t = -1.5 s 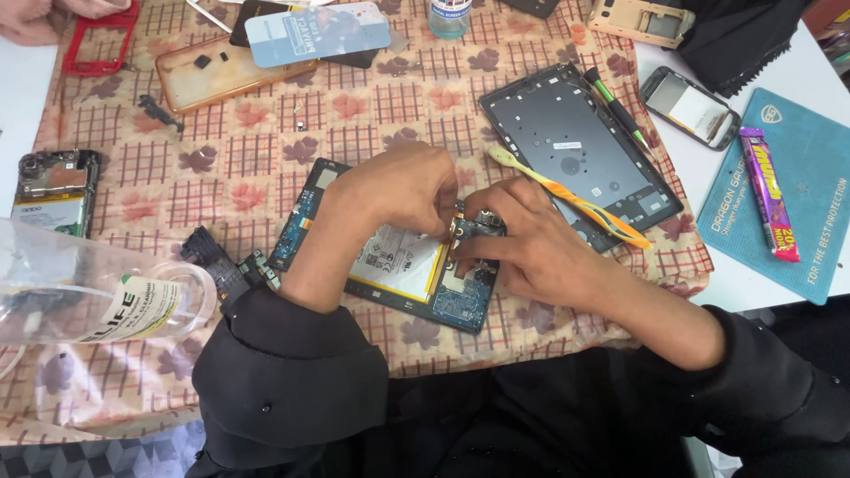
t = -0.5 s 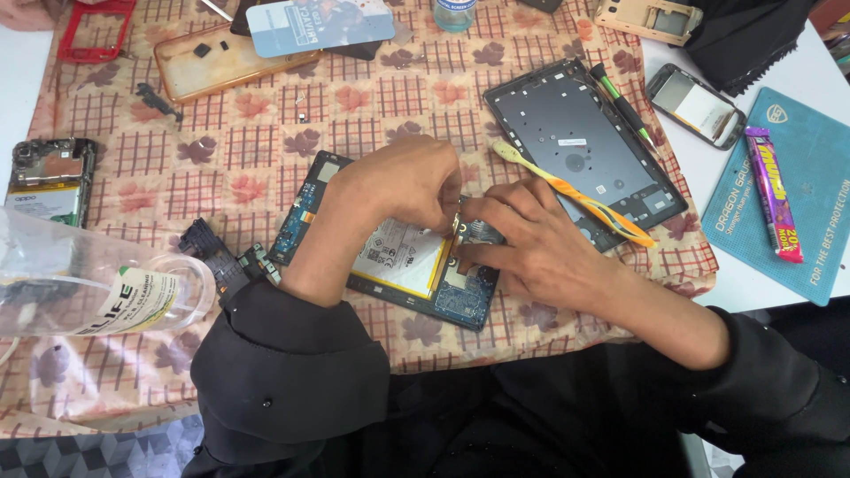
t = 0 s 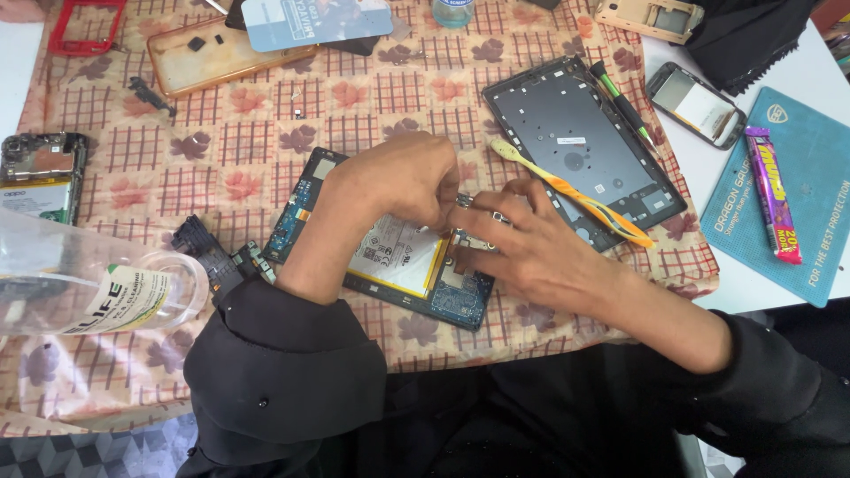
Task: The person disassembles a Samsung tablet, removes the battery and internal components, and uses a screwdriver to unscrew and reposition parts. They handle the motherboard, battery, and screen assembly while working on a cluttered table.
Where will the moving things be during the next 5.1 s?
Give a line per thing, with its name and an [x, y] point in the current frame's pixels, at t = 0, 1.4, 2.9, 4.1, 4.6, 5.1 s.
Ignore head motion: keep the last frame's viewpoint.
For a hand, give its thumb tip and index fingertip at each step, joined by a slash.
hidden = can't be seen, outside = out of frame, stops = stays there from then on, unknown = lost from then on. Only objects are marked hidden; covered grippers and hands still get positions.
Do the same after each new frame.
opened Samsung tablet: [385, 244] [392, 242] [442, 250] stops
left hand: [426, 222]/[437, 213] [439, 178]/[409, 177] [408, 135]/[386, 138] [509, 433]/[481, 436] [468, 410]/[468, 396] [449, 373]/[434, 351]
right hand: [495, 274]/[463, 257] [469, 341]/[474, 304] [570, 129]/[584, 125] [536, 184]/[532, 167] [542, 184]/[533, 166] [501, 220]/[490, 197]

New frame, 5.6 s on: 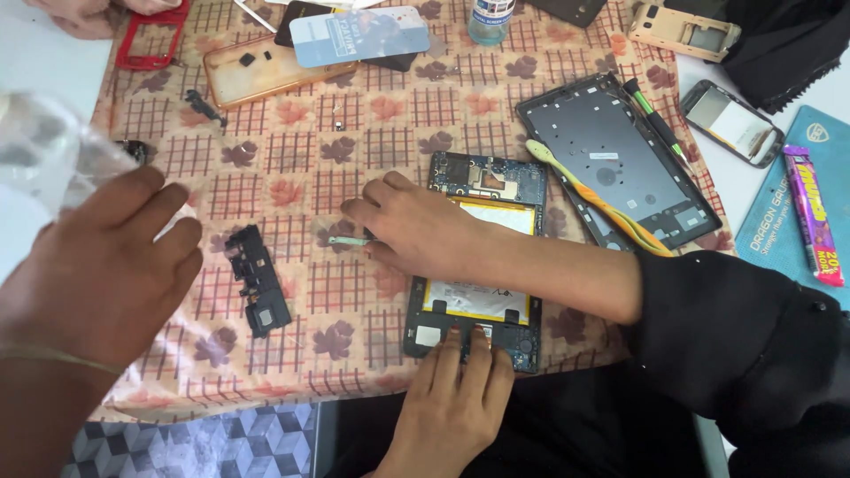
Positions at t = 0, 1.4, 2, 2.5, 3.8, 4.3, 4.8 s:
small metal shield bracket: [356, 238] [494, 147] [494, 146] [491, 148] [459, 163] [453, 129] [444, 120]
left hand: [495, 372]/[490, 350] [404, 156]/[409, 155] [408, 164]/[412, 160] [407, 164]/[412, 160] [449, 181]/[456, 137] [421, 138]/[439, 108] [418, 142]/[430, 95]
right hand: [375, 258]/[349, 212] [488, 124]/[477, 111] [489, 121]/[477, 112] [487, 125]/[477, 115] [477, 154]/[461, 135] [481, 129]/[463, 113] [476, 136]/[461, 110]

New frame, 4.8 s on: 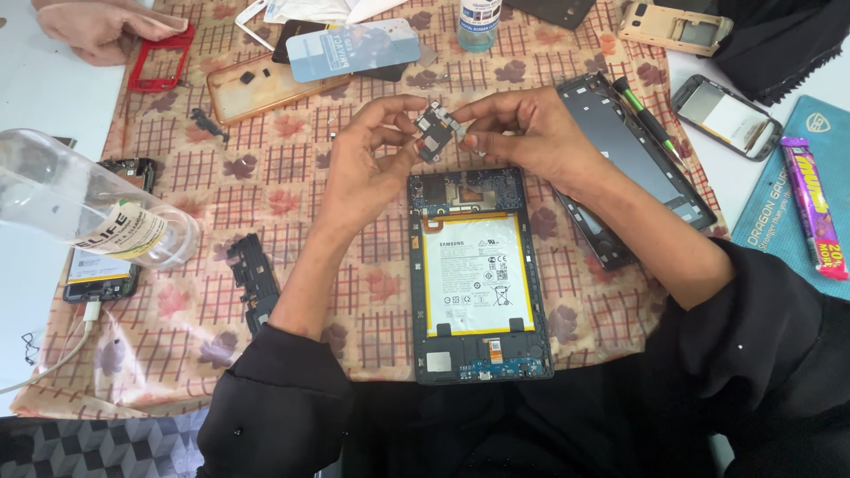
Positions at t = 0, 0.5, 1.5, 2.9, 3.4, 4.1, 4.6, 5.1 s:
small metal shield bracket: [437, 130] hidden hidden [463, 197] [463, 197] hidden hidden hidden
left hand: [413, 152]/[423, 105] [456, 179]/[475, 157] [498, 189]/[486, 171] [473, 270]/[478, 252] [476, 280]/[477, 256] [463, 262]/[471, 250] [459, 254]/[468, 242] [447, 267]/[470, 246]
right hand: [470, 144]/[455, 118] [480, 145]/[464, 120] [585, 80]/[576, 52] [576, 64]/[564, 60] [557, 85]/[542, 85] [526, 131]/[509, 130] [523, 141]/[507, 138] [524, 147]/[507, 141]

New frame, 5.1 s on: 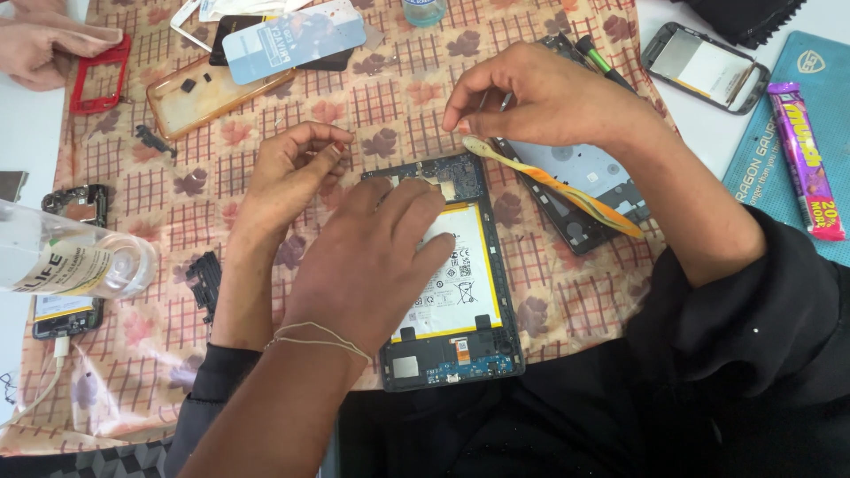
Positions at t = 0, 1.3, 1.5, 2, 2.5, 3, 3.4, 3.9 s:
left hand: [402, 266]/[424, 241] [382, 192]/[358, 185] [369, 179]/[351, 172] [377, 197]/[356, 193] [332, 150]/[318, 149] [285, 113]/[269, 117] [314, 130]/[302, 131] [396, 205]/[394, 196]
right hand: [469, 128]/[451, 124] [475, 192]/[440, 203] [470, 184]/[430, 199] [482, 158]/[438, 161] [515, 146]/[526, 126] [515, 165]/[534, 144] [507, 163]/[521, 141] [458, 202]/[424, 205]

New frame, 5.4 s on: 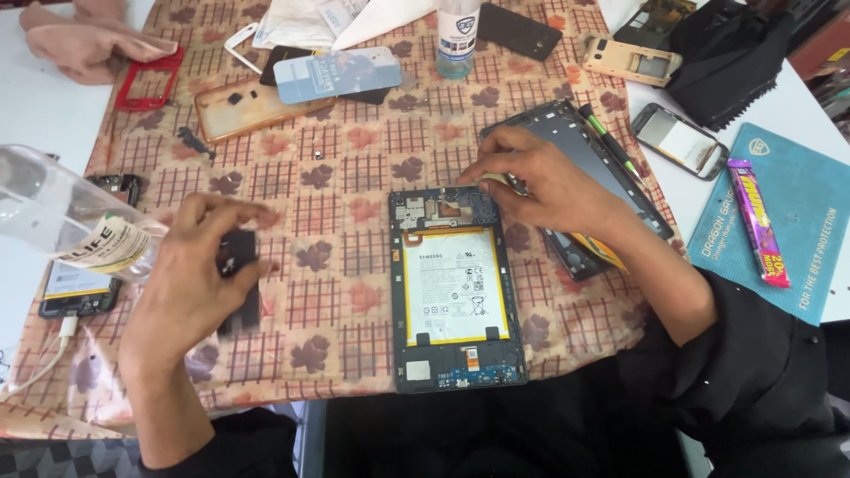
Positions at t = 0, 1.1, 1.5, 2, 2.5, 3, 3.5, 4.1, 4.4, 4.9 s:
long black plastic motherboard cover: [239, 280] [476, 147] [477, 156] [467, 248] [456, 231] [448, 166] [450, 181] [378, 137] [352, 180] [367, 178]
left hand: [272, 277]/[268, 226] [419, 169]/[427, 115] [427, 173]/[432, 143] [452, 243]/[474, 166] [455, 232]/[479, 175] [428, 160]/[425, 142] [438, 188]/[431, 178] [362, 148]/[349, 133] [350, 175]/[331, 163] [379, 183]/[356, 172]
right hand: [486, 192]/[462, 182] [491, 166]/[477, 126] [491, 172]/[476, 135] [495, 237]/[451, 190] [497, 167]/[480, 123] [496, 160]/[475, 138] [499, 164]/[484, 154] [518, 130]/[509, 105] [520, 136]/[509, 123] [669, 113]/[681, 110]

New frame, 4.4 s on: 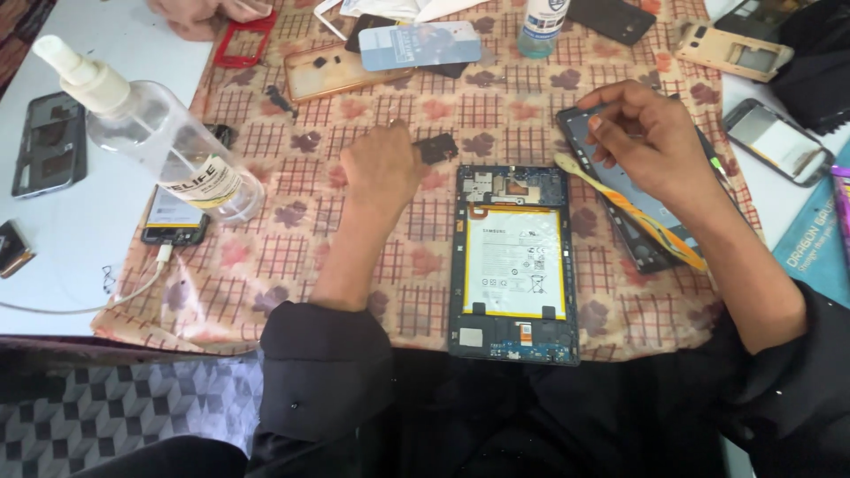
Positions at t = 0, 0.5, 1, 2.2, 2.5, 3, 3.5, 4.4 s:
long black plastic motherboard cover: [418, 154] [431, 154] [434, 161] [422, 199] stops
green and black screwdriver: [713, 162] [713, 162] [713, 162] [713, 162] [713, 162] [713, 162] [713, 162] [671, 62]
left hand: [414, 151]/[398, 138] [442, 161]/[421, 148] [440, 171]/[414, 160] [495, 375]/[496, 354] [502, 373]/[509, 348] [504, 372]/[510, 355] stops
right hand: [593, 122]/[584, 108] [760, 109]/[774, 107] [713, 180]/[714, 163] [695, 264]/[694, 244] [692, 260]/[692, 242] [692, 242]/[680, 218] [740, 120]/[742, 110] [663, 76]/[713, 27]

